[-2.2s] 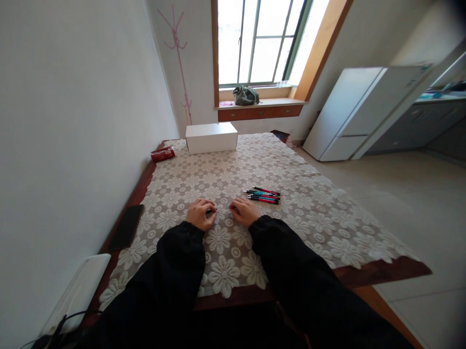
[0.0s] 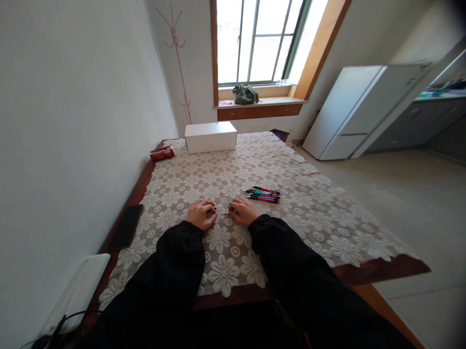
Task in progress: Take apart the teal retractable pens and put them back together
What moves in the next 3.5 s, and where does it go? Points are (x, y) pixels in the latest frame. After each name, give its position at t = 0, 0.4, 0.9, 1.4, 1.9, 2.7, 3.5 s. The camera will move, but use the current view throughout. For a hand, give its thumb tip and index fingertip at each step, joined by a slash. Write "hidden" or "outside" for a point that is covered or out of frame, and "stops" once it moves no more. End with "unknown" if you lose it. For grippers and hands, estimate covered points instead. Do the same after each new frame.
teal pen barrel: (232, 204) (232, 204) (233, 203) (233, 203) (235, 203) (237, 195) (235, 203)
left hand: (215, 216)/(215, 216) (216, 216)/(216, 215) (216, 215)/(216, 215) (214, 211)/(215, 211) (210, 212)/(212, 209) stops
right hand: (230, 213)/(230, 213) (230, 212)/(229, 213) (235, 206)/(233, 207) (239, 204)/(234, 206) (245, 203)/(239, 203) (240, 197)/(237, 196) (260, 199)/(258, 191)

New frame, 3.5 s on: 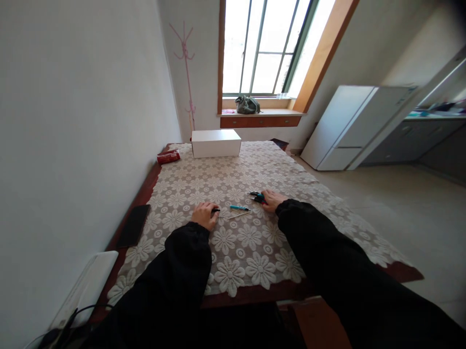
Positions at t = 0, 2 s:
bunch of red and teal pens: (259, 197) (176, 205)
right hand: (263, 205)/(261, 197) (197, 189)/(199, 186)

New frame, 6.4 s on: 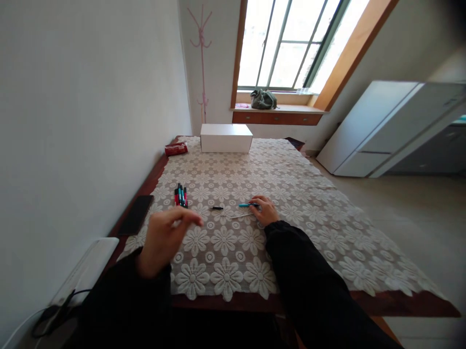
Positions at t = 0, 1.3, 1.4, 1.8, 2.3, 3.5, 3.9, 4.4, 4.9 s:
thin white ink refill: (241, 216) (241, 216) (241, 216) (241, 216) (239, 215) (233, 207) stops
left hand: (182, 203)/(184, 203) (164, 194)/(156, 184) (172, 189)/(168, 186) (222, 208)/(223, 210) (224, 217)/(225, 215) (224, 209)/(227, 209) stops
right hand: (251, 206)/(249, 204) (250, 207)/(246, 204) (250, 208)/(246, 205) (251, 212)/(245, 211) (246, 216)/(243, 214) (242, 212)/(241, 212) stops

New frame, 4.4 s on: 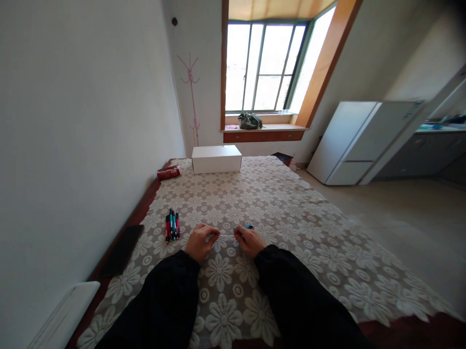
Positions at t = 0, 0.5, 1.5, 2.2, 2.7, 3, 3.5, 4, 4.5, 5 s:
teal pen barrel: (248, 227) (248, 227) (248, 227) (248, 227) (248, 227) (248, 227) (241, 231) (240, 232) (239, 233) (231, 237)
black pen grip section: (211, 233) (211, 233) (211, 233) (216, 233) (219, 240) (221, 243) (218, 237) stops
left hand: (218, 237)/(220, 236) (218, 237)/(221, 237) (215, 237)/(217, 225) (216, 236)/(219, 233) (222, 243)/(226, 239) (222, 246)/(227, 238) (220, 240)/(223, 237) (219, 239)/(222, 236) (219, 239)/(222, 236) (220, 242)/(222, 237)
right hand: (236, 237)/(235, 237) (237, 237)/(235, 237) (234, 238)/(231, 239) (235, 237)/(232, 238) (231, 241)/(228, 241) (228, 245)/(225, 240) (242, 231)/(239, 230) (240, 233)/(237, 233) (240, 234)/(237, 233) (234, 237)/(230, 237)

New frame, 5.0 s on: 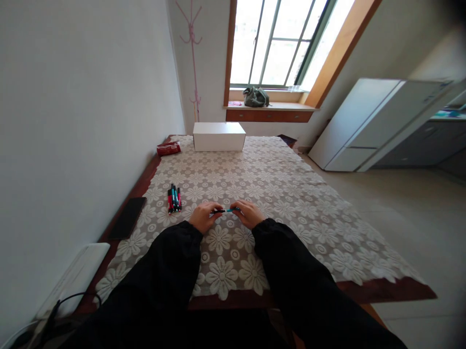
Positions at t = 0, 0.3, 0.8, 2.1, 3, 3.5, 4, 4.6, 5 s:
teal pen barrel: (232, 210) (228, 210) (226, 210) (226, 211) (227, 209) (229, 205) (226, 203) (229, 202) (226, 206)
black pen grip section: (218, 211) (218, 210) (218, 211) (218, 211) (222, 207) (220, 204) (216, 201) (218, 201) (214, 206)
left hand: (221, 215)/(222, 211) (220, 214)/(222, 211) (221, 215)/(223, 212) (221, 216)/(223, 212) (218, 209)/(218, 208) (216, 207)/(216, 203) (212, 199)/(210, 200) (213, 199)/(212, 206) (209, 198)/(205, 212)
right hand: (233, 212)/(230, 211) (229, 212)/(225, 211) (227, 214)/(225, 213) (227, 214)/(227, 213) (229, 210)/(229, 210) (232, 208)/(231, 206) (231, 207)/(232, 208) (236, 202)/(235, 209) (232, 207)/(231, 209)

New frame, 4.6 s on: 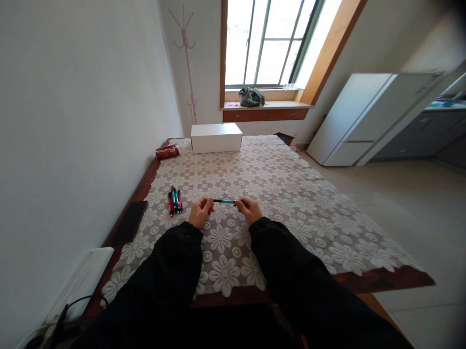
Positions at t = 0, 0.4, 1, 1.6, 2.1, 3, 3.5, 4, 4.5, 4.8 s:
teal pen barrel: (228, 202) (225, 205) (225, 205) (228, 203) (230, 202) (251, 193) (260, 190) stops
black pen grip section: (218, 201) (213, 206) (213, 205) (218, 204) (220, 204) (242, 190) (252, 185) stops
teal retractable pen: hidden hidden hidden hidden hidden hidden (176, 193) (176, 193) (210, 192) (224, 212)
left hand: (213, 199)/(211, 206) (209, 198)/(205, 212) (208, 198)/(205, 213) (214, 202)/(213, 213) (217, 204)/(215, 214) (183, 195)/(181, 191) (177, 198)/(172, 198) (180, 198)/(175, 201) (210, 201)/(207, 200) (227, 218)/(224, 219)
right hand: (235, 201)/(234, 208) (231, 206)/(231, 208) (230, 208)/(229, 206) (243, 197)/(233, 200) (247, 192)/(236, 201) (258, 196)/(254, 192) (267, 196)/(265, 194) (261, 193)/(260, 188) (232, 206)/(229, 204) (225, 210)/(225, 212)

